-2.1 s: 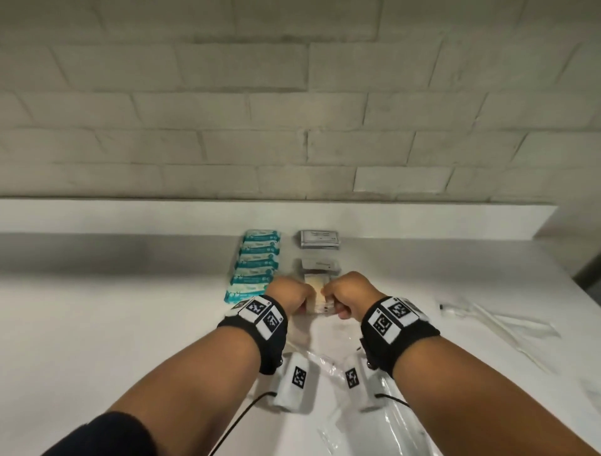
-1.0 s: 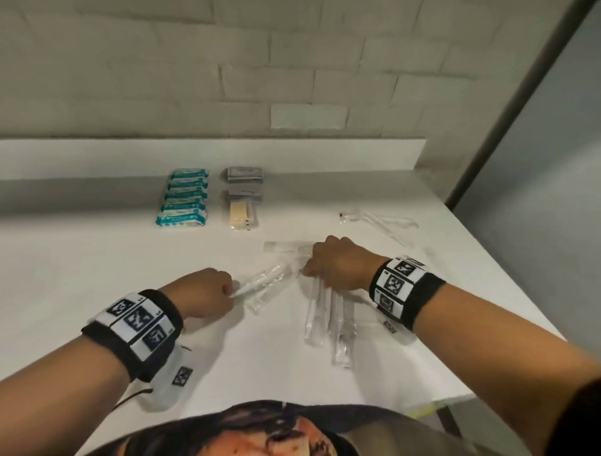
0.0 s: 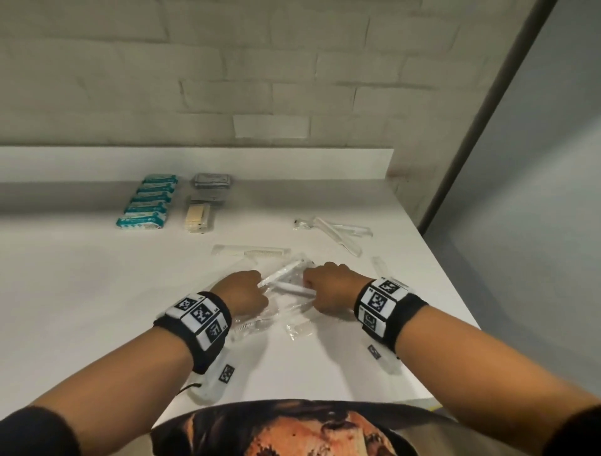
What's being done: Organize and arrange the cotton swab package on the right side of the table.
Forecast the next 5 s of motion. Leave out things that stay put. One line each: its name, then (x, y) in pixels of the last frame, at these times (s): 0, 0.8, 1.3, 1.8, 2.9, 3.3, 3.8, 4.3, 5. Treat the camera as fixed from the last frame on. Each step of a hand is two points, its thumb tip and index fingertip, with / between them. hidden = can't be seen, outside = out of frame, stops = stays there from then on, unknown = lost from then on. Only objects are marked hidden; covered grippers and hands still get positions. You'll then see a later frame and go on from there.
long wrapped swab with dark tip: (280, 273) (274, 240) (246, 215) (268, 222) (272, 213) (270, 227) (257, 215) (258, 202) (256, 193)
long wrapped swab with dark tip: (293, 289) (320, 225) (302, 224) (286, 202) (306, 204) (296, 210) (296, 210) (267, 199) (266, 189)
left hand: (262, 298)/(260, 294) (275, 256)/(265, 263) (261, 227)/(255, 231) (262, 212)/(256, 196) (277, 207)/(267, 194) (287, 240)/(279, 228) (269, 235)/(264, 207) (273, 230)/(270, 212) (281, 218)/(278, 204)
right hand: (320, 294)/(311, 289) (336, 231)/(341, 230) (328, 234)/(324, 228) (304, 199)/(297, 186) (320, 219)/(312, 213) (309, 226)/(304, 225) (315, 202)/(312, 198) (273, 217)/(273, 206) (322, 193)/(322, 195)

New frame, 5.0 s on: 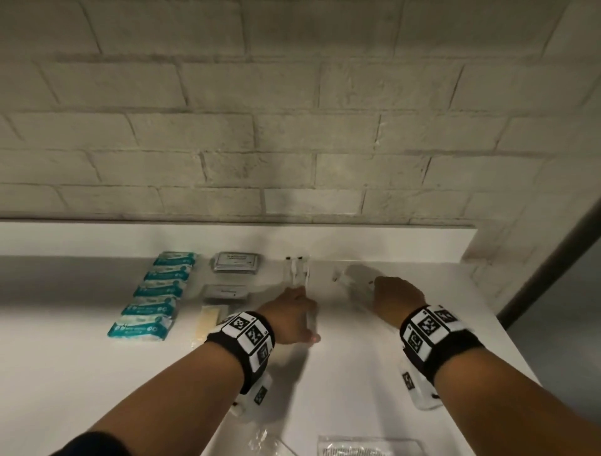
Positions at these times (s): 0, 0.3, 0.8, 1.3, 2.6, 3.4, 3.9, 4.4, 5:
long wrapped swab with dark tip: (362, 291) (336, 282) (321, 299) (315, 287) stops
long wrapped swab with dark tip: hidden hidden hidden hidden (381, 294) (342, 292) (342, 287) stops
left hand: (322, 338)/(317, 305) (318, 340)/(316, 306) (325, 349)/(327, 289) (326, 336)/(326, 293) (326, 333)/(334, 297) (335, 334)/(336, 294) (337, 344)/(339, 297) (205, 276)/(212, 269) (200, 310)/(218, 276)
right hand: (378, 294)/(377, 292) (339, 288)/(347, 282) (351, 299)/(361, 284) (350, 275)/(338, 270) (397, 315)/(402, 307) (339, 310)/(342, 309) (335, 313)/(336, 308) (288, 284)/(289, 273) (239, 303)/(236, 276)

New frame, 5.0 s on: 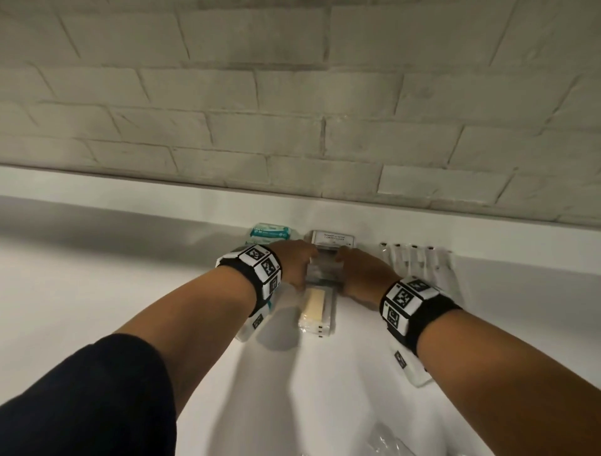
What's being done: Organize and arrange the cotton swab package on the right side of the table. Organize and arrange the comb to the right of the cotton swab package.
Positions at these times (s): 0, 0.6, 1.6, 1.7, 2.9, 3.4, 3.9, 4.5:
white comb in clear sleeve: hidden hidden outside outside outside (532, 403) outside (543, 327)
white comb in clear sleeve: hidden hidden hidden hidden outside outside outside (594, 341)
white comb in clear sleeve: hidden hidden hidden hidden hidden (547, 405) outside outside
left hand: (303, 289)/(317, 255) (314, 282)/(315, 261) outside/(419, 451) outside outside (563, 416)/(568, 412) outside (548, 311)/(535, 293)
right hand: (342, 287)/(338, 258) (345, 270)/(342, 257) outside outside outside outside outside outside

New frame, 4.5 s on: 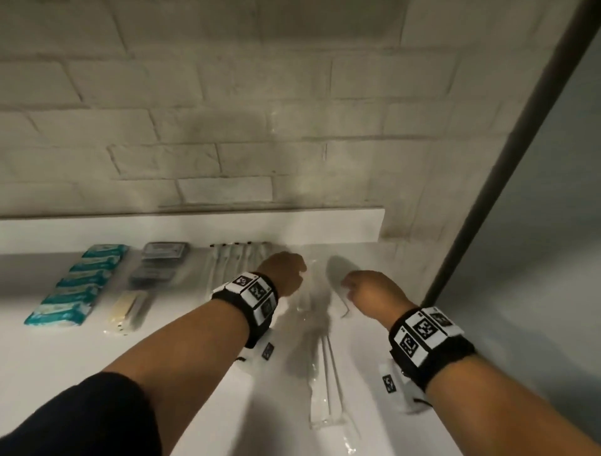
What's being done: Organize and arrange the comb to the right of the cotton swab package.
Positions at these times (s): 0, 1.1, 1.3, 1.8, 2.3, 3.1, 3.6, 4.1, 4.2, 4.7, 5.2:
white comb in clear sleeve: (304, 287) (287, 257) (289, 255) (285, 259) (281, 263) hidden hidden hidden hidden (301, 263) (301, 263)
white comb in clear sleeve: (338, 290) (321, 273) (321, 272) (318, 274) (316, 260) stops
white comb in clear sleeve: (320, 378) (320, 378) (320, 378) (320, 378) (313, 316) (339, 297) (325, 266) (332, 264) stops
white comb in clear sleeve: (332, 381) (332, 381) (332, 381) (332, 381) (332, 381) (332, 381) (332, 381) (332, 381) (340, 375) (365, 303) (355, 280)
left hand: (301, 274)/(302, 263) (302, 287)/(285, 277) (320, 283)/(303, 265) (294, 287)/(294, 287) (295, 290)/(291, 292) (320, 295)/(318, 285) (320, 296)/(314, 285) (323, 295)/(316, 283) (324, 297)/(315, 283) (327, 282)/(326, 267) (339, 291)/(334, 286)
right hand: (350, 289)/(342, 280) (325, 303)/(325, 274) (327, 308)/(326, 280) (322, 302)/(321, 273) (303, 318)/(320, 294) (345, 318)/(345, 292) (355, 289)/(334, 267) (316, 327)/(331, 325) (314, 371)/(328, 355) (365, 307)/(371, 299) (365, 294)/(359, 275)

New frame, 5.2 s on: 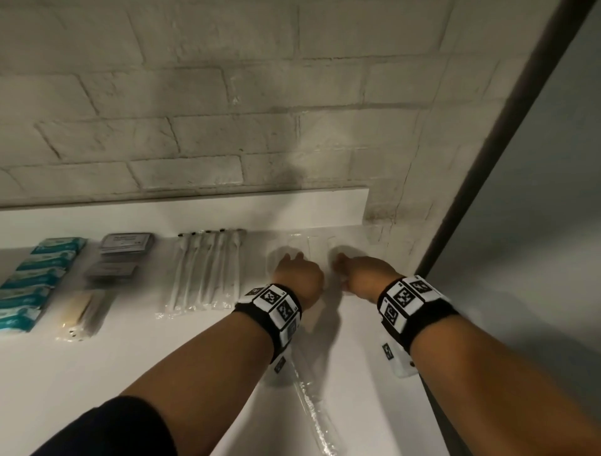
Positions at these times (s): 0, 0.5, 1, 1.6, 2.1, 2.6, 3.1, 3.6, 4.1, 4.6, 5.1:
white comb in clear sleeve: (300, 246) (300, 246) (300, 246) (300, 246) (300, 246) hidden hidden hidden hidden (320, 250) (306, 253)
white comb in clear sleeve: (336, 268) (330, 266) (335, 254) (335, 254) (335, 254) (335, 254) (335, 254) (335, 251) stops
white comb in clear sleeve: (314, 410) (314, 410) (311, 388) (356, 345) (375, 320) (368, 273) (360, 260) (357, 250) stops
left hand: (318, 281)/(314, 275) (309, 281)/(314, 272) (299, 282)/(314, 273) (310, 283)/(314, 273) (319, 279)/(309, 279) (345, 282)/(337, 270) (347, 284)/(339, 275) (320, 277)/(319, 273) (303, 277)/(305, 259) (288, 284)/(294, 256) (273, 291)/(278, 266)
right hand: (346, 282)/(340, 261) (331, 279)/(339, 267) (299, 359)/(302, 329) (344, 335)/(349, 300) (375, 317)/(371, 289) (370, 290)/(369, 267) (361, 276)/(363, 249) (357, 270)/(345, 267) (357, 274)/(339, 264) (342, 284)/(318, 266) (319, 297)/(298, 281)

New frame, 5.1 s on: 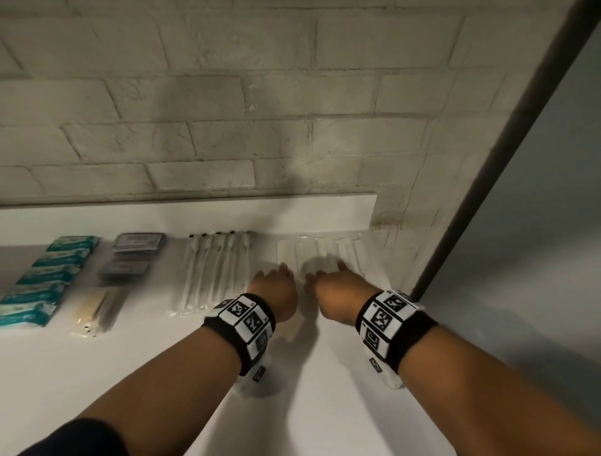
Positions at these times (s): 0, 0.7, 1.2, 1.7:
white comb in clear sleeve: (284, 255) (284, 254) (287, 252) (305, 252)
white comb in clear sleeve: (304, 256) (303, 254) (305, 251) (322, 253)
white comb in clear sleeve: (346, 252) (344, 251) (345, 251) (363, 249)
white comb in clear sleeve: (362, 255) (362, 255) (362, 251) (377, 254)
left hand: (283, 293)/(287, 268) (293, 295)/(306, 271) (306, 291)/(318, 265) (319, 295)/(332, 279)
right hand: (328, 299)/(307, 283) (342, 292)/(332, 277) (358, 288)/(347, 271) (369, 290)/(350, 269)

